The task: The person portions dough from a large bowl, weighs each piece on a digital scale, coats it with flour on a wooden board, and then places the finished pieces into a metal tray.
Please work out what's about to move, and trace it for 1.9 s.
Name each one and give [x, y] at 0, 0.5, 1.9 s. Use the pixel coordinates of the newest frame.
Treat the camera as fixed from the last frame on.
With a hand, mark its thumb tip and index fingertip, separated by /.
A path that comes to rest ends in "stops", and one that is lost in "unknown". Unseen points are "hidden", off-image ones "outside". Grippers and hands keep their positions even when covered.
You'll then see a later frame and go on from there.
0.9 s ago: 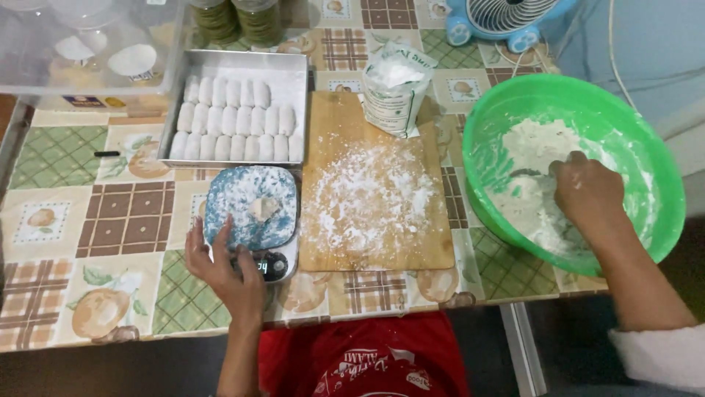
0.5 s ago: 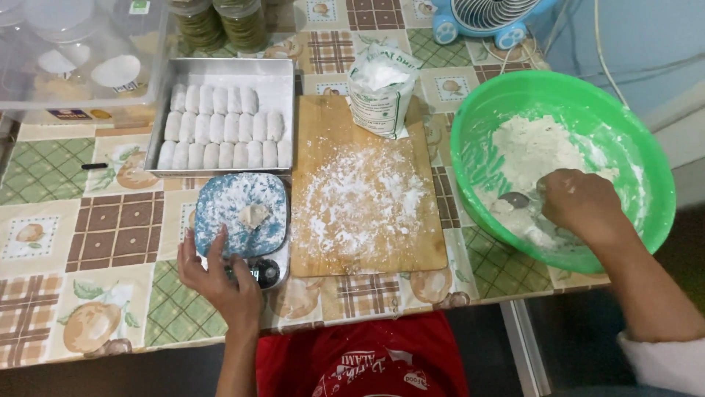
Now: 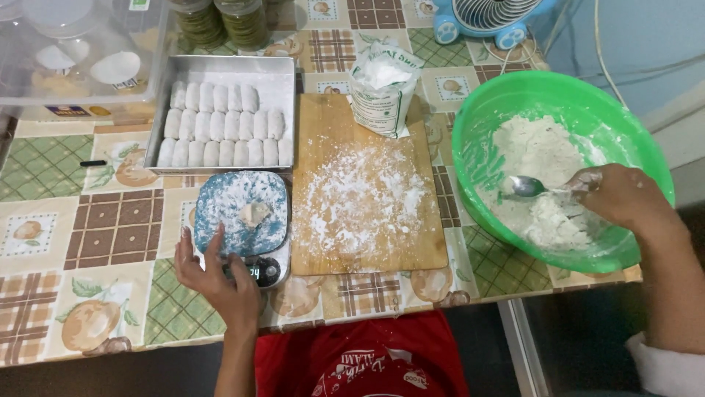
metal spoon: [542, 189] [529, 209] [285, 206]
left hand: [227, 257]/[221, 230] [224, 258]/[220, 230] [233, 244]/[256, 214]
right hand: [576, 196]/[570, 192] [571, 204]/[549, 205] [315, 208]/[315, 202]

